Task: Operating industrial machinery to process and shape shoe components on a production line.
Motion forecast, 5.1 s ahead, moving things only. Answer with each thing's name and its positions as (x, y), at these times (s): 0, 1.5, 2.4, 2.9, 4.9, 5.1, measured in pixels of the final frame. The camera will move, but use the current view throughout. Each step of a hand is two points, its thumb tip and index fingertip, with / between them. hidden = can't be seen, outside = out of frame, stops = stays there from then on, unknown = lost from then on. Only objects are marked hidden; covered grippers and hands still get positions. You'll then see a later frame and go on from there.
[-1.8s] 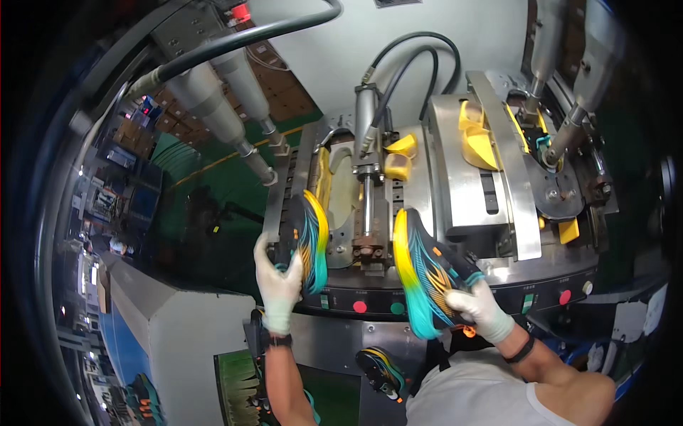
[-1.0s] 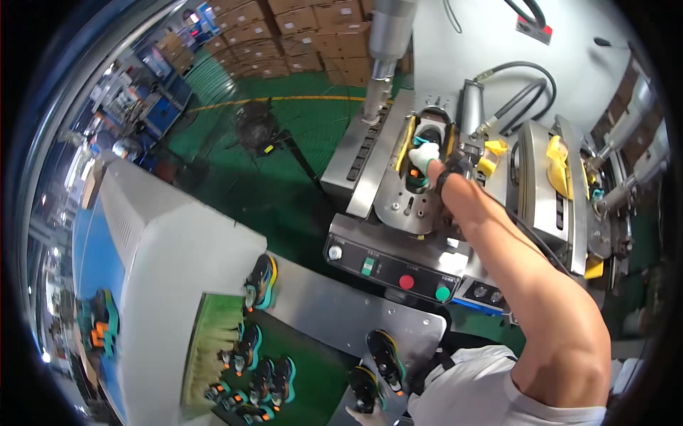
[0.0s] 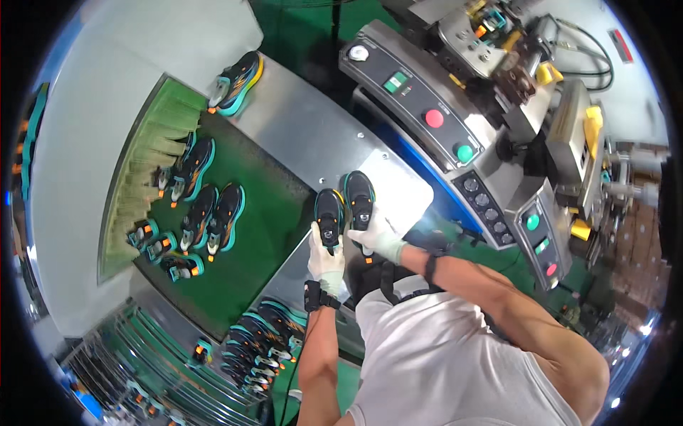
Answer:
black and teal sneaker: (330, 217) (524, 390) hidden hidden hidden hidden
black and teal sneaker: (361, 208) (487, 418) hidden hidden hidden hidden
black and teal sneaker: (182, 266) (182, 266) (182, 266) (182, 266) (540, 275) (543, 277)
left hand: (338, 241)/(311, 223) (523, 386)/(534, 380) (426, 245)/(424, 240) (221, 291)/(202, 293) (563, 170)/(563, 155) (566, 161)/(563, 159)
right hand: (349, 232)/(364, 215) (488, 413)/(480, 425) (492, 322)/(497, 303) (431, 276)/(438, 262) (564, 298)/(564, 281) (561, 294)/(561, 279)

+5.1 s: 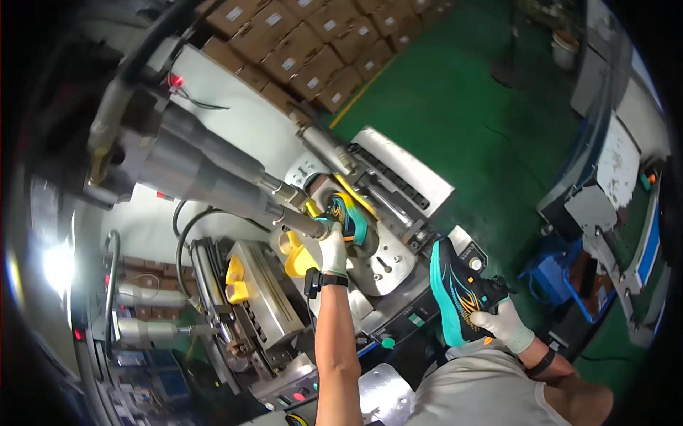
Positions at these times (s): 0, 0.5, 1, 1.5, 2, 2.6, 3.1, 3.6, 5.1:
black and teal sneaker: hidden hidden hidden hidden hidden (225, 339) (225, 339) (241, 321) (251, 284)
black and teal sneaker: (346, 218) (372, 370) (380, 406) (388, 411) stops
black and teal sneaker: (465, 293) (352, 207) (355, 187) (352, 173) (352, 173) (352, 173) (352, 173) (352, 173) hidden
black and teal sneaker: outside outside outside outside outside outside (288, 370) (315, 369) (386, 425)
left hand: (336, 223)/(337, 220) (362, 395)/(354, 384) (395, 410)/(385, 412) outside outside outside/(309, 421) (270, 394)/(254, 388) (252, 325)/(240, 324) outside
right hand: (468, 320)/(463, 287) (345, 212)/(352, 201) (347, 204)/(351, 196) (402, 324)/(375, 316) (413, 395)/(406, 375) (357, 420)/(358, 416) (315, 385)/(289, 364) (337, 392)/(319, 359) (262, 306)/(260, 302)

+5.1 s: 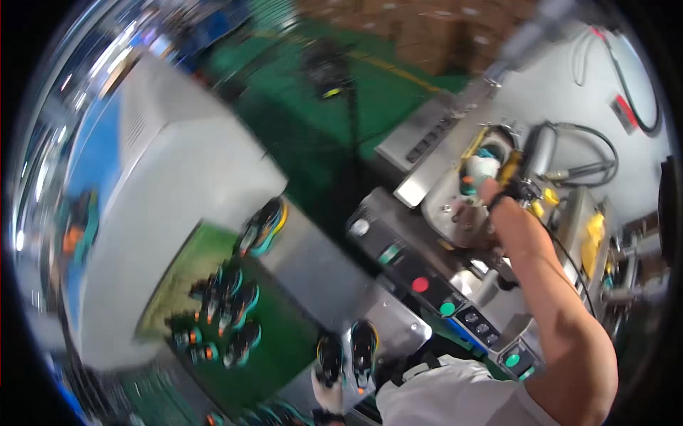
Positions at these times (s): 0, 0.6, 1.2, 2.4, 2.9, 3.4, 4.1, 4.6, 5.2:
black and teal sneaker: (482, 165) (455, 176) (455, 176) outside outside outside outside outside outside
black and teal sneaker: (363, 355) (363, 355) (358, 352) outside outside outside hidden hidden hidden
left hand: (335, 384)/(316, 377) (340, 375)/(319, 372) (347, 378)/(323, 364) outside outside outside/(501, 420) (408, 386)/(410, 371) (415, 384)/(418, 371) (387, 392)/(384, 382)
right hand: (446, 171)/(450, 167) (436, 213)/(445, 182) (360, 359)/(375, 332) outside outside unknown

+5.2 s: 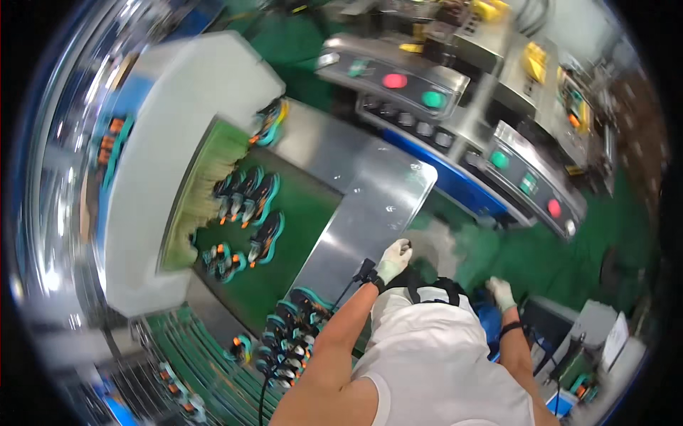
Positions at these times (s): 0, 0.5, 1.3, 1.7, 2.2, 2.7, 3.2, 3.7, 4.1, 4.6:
black and teal sneaker: (574, 109) (574, 109) (574, 109) (574, 109) (545, 95) (500, 135) (367, 185) (364, 195) stops
black and teal sneaker: (266, 237) (274, 240) (376, 199) (556, 160) (591, 211) (563, 107) (569, 114) (578, 102) stops
black and teal sneaker: (260, 199) (260, 199) (260, 199) (260, 199) (260, 199) (260, 199) (260, 199) (260, 199) (271, 202) (322, 217)
left hand: (406, 250)/(402, 242) (258, 247)/(249, 243) (367, 195)/(368, 177) (539, 121)/(536, 102) (545, 102)/(538, 93) (466, 139)/(466, 132) (368, 212)/(359, 202) (339, 201)/(329, 193) (273, 212)/(263, 207) (310, 224)/(308, 225)
right hand: (489, 279)/(486, 282) (479, 245)/(478, 246) (407, 203)/(388, 210) (564, 194)/(547, 171) (583, 229)/(586, 217) (565, 109)/(564, 111) (554, 106)/(554, 109) (482, 177)/(497, 149) (480, 204)/(493, 185) (399, 203)/(405, 197)

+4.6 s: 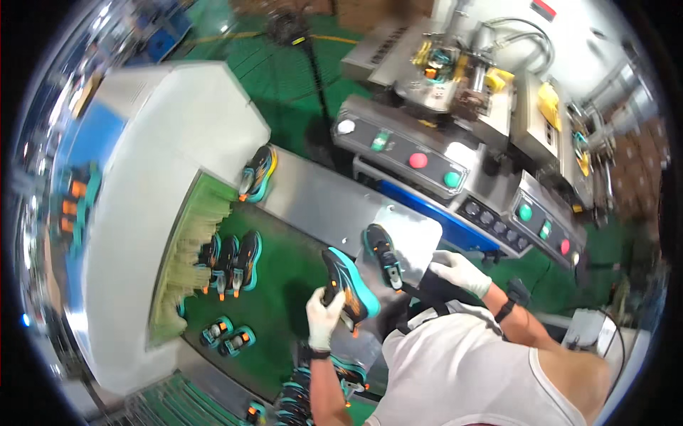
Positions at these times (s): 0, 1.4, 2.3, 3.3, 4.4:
black and teal sneaker: (383, 256) (383, 256) (383, 256) (383, 256) (534, 321)
black and teal sneaker: (349, 285) (528, 149) (439, 76) (432, 68) hidden
left hand: (339, 295)/(332, 294) (435, 61)/(423, 48) (365, 286)/(340, 292) (376, 276)/(352, 266) (508, 310)/(511, 292)
right hand: (432, 268)/(430, 258) (538, 159)/(522, 150) (426, 68)/(436, 69) (431, 208)/(436, 175) (537, 324)/(536, 316)

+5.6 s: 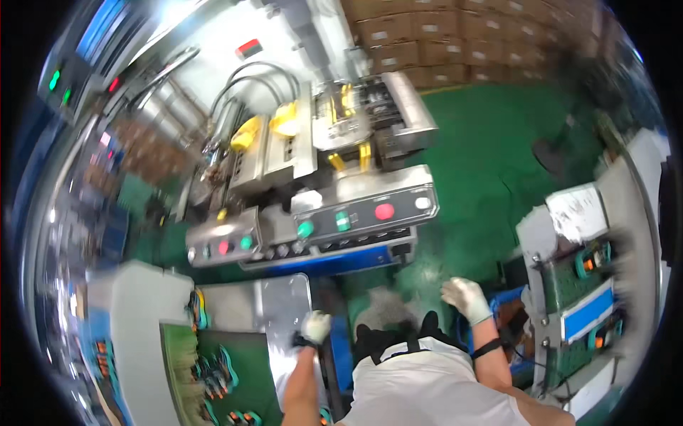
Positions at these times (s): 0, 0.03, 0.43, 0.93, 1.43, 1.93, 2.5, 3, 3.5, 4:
black and teal sneaker: hidden hidden hidden hidden hidden (351, 131) (351, 131) (350, 138) (291, 265) (286, 326)
black and teal sneaker: (231, 412) (231, 412) (231, 412) (229, 423) (204, 383) (219, 277) (393, 152) (381, 126) (345, 133) (355, 139)
left hand: (339, 316)/(339, 316) (309, 320)/(309, 323) (274, 402)/(269, 414) outside (246, 381)/(251, 379) (247, 276)/(251, 276) (347, 142)/(342, 138) (336, 140)/(338, 147) (275, 296)/(272, 282) (297, 335)/(285, 339)
right hand: (466, 280)/(462, 276) (443, 282)/(440, 280) (411, 278)/(413, 280) (344, 308)/(348, 307) (260, 382)/(249, 366) (261, 311)/(267, 283) (395, 219)/(398, 208) (396, 201)/(403, 192) (350, 141)/(363, 138) (364, 139)/(371, 138)

